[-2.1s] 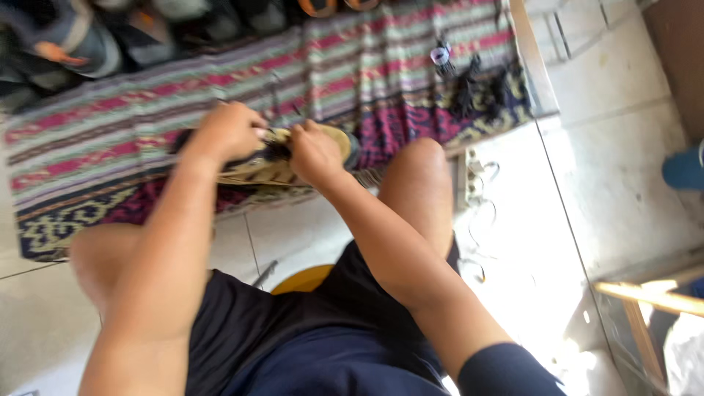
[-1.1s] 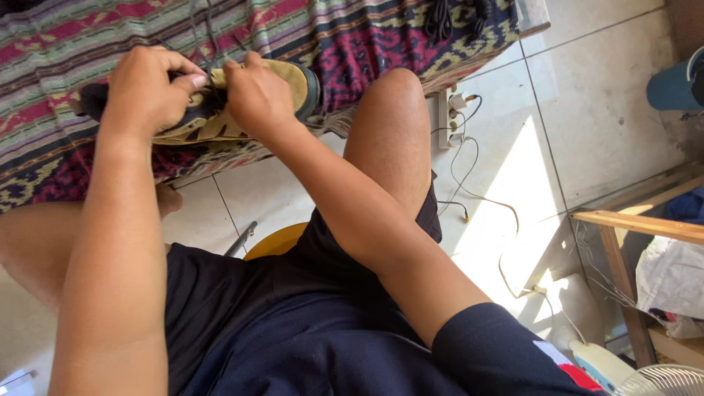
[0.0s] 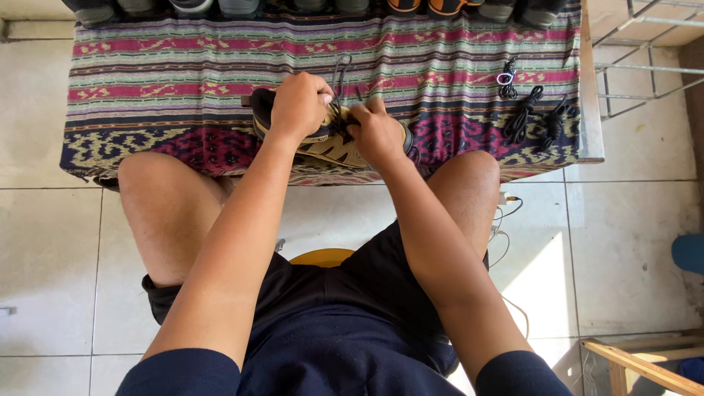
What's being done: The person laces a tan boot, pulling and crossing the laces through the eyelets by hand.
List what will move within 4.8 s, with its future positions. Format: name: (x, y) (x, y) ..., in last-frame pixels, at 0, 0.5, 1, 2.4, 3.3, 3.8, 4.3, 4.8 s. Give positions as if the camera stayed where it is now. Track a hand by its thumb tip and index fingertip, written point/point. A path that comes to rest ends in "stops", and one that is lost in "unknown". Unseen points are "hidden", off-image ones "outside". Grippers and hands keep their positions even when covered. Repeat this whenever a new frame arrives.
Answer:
dark boot lace: (339, 113) (353, 113) (347, 114) (352, 123) (353, 123) (351, 124) (351, 123) (347, 118)
left hand: (330, 96)/(331, 97) (335, 107)/(332, 108) (326, 131)/(314, 106) (334, 130)/(335, 137) (340, 129)/(342, 119) (336, 131)/(337, 114) (339, 128)/(341, 110) (337, 117)/(340, 104)
right hand: (353, 126)/(355, 114) (400, 107)/(404, 88) (343, 141)/(349, 128) (366, 117)/(362, 102) (360, 115)/(363, 117) (354, 134)/(355, 131) (360, 122)/(366, 120) (340, 146)/(349, 136)

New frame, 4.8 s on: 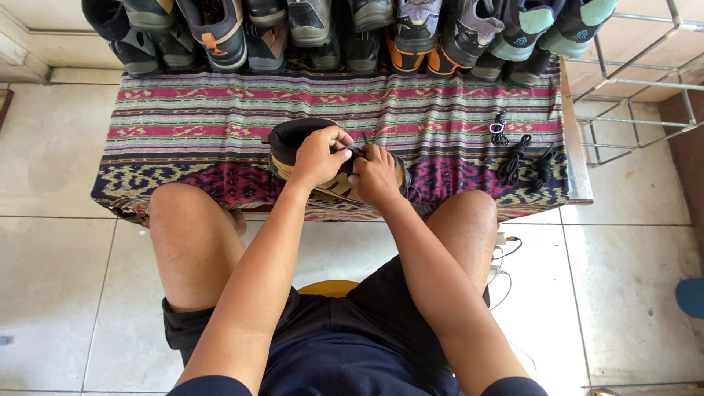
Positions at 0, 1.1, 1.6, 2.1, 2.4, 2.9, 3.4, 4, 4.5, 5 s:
left hand: (348, 155)/(351, 145) (346, 160)/(353, 141) (347, 161)/(354, 143) (343, 169)/(347, 154) (335, 171)/(337, 166) (339, 172)/(336, 166) (338, 172)/(337, 168) (342, 165)/(336, 166) (337, 171)/(339, 169) (341, 171)/(342, 169)
right hand: (348, 182)/(357, 173) (383, 152)/(390, 155) (351, 176)/(358, 171) (373, 159)/(382, 157) (374, 162)/(382, 161) (380, 168)/(385, 162) (367, 171)/(374, 168) (352, 182)/(359, 177) stops

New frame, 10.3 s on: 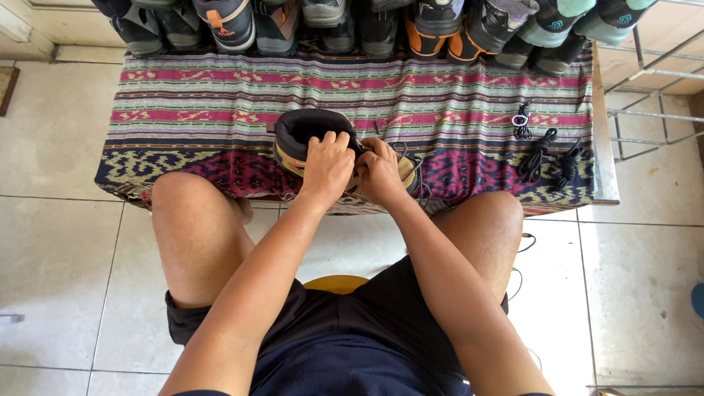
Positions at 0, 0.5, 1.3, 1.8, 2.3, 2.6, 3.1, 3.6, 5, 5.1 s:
tan boot with black collar: (341, 153) (340, 153) (341, 152) (340, 152) (342, 155) (340, 155) (340, 156) (340, 155) (334, 141) (333, 141)
left hand: (345, 158)/(343, 164) (343, 155)/(342, 163) (339, 158)/(343, 162) (336, 164)/(344, 170) (346, 180)/(353, 161) (343, 185)/(347, 165) (342, 180)/(346, 163) (342, 167)/(349, 164) (335, 152)/(340, 150) (336, 150)/(340, 148)
right hand: (358, 172)/(360, 168) (359, 176)/(363, 173) (361, 178)/(361, 173) (360, 179)/(363, 174) (360, 179)/(365, 174) (356, 182)/(360, 175) (361, 187)/(364, 180) (361, 175)/(366, 172) (345, 165)/(355, 160) (345, 163)/(356, 158)

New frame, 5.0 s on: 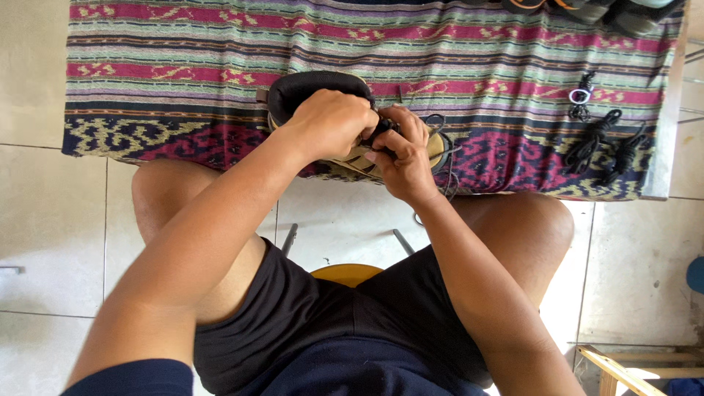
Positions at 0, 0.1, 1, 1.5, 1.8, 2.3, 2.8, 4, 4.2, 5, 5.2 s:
left hand: (353, 141)/(360, 139) (354, 138)/(360, 136) (353, 139)/(350, 138) (351, 134)/(351, 140) (359, 130)/(358, 140) (360, 132)/(359, 140) (365, 131)/(362, 141) (359, 132)/(361, 136) (362, 129)/(361, 134) (351, 118)/(356, 123) (369, 123)/(365, 141)
right hand: (364, 155)/(377, 149) (364, 152)/(378, 147) (370, 144)/(381, 142) (374, 147)/(380, 144) (373, 148)/(379, 143) (378, 148)/(381, 145) (375, 144)/(375, 141) (371, 151)/(378, 142) (370, 144)/(378, 138) (377, 139)/(380, 136) (380, 138)/(380, 137)

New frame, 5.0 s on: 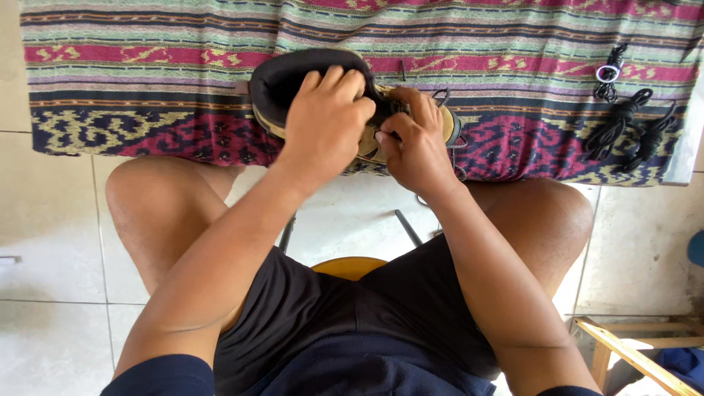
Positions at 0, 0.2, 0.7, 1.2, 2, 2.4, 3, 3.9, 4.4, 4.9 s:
dark boot lace: (384, 121) (395, 119) (392, 128) (384, 126) (384, 128) (383, 127) (383, 126) (410, 115) (411, 105) (412, 105)
left hand: (354, 111)/(360, 116) (377, 120)/(372, 141) (363, 119)/(355, 138) (346, 127)/(353, 134) (342, 130)/(349, 139) (344, 130)/(352, 135) (345, 130)/(354, 134) (363, 128)/(356, 131) (392, 105)/(393, 110) (406, 2)/(406, 0)
right hand: (383, 133)/(387, 130) (387, 134)/(387, 132) (386, 136)/(389, 138) (386, 143)/(388, 139) (386, 156)/(391, 148) (381, 143)/(388, 147) (378, 138)/(386, 138) (489, 102)/(490, 97) (403, 115)/(402, 110) (424, 105)/(418, 109)

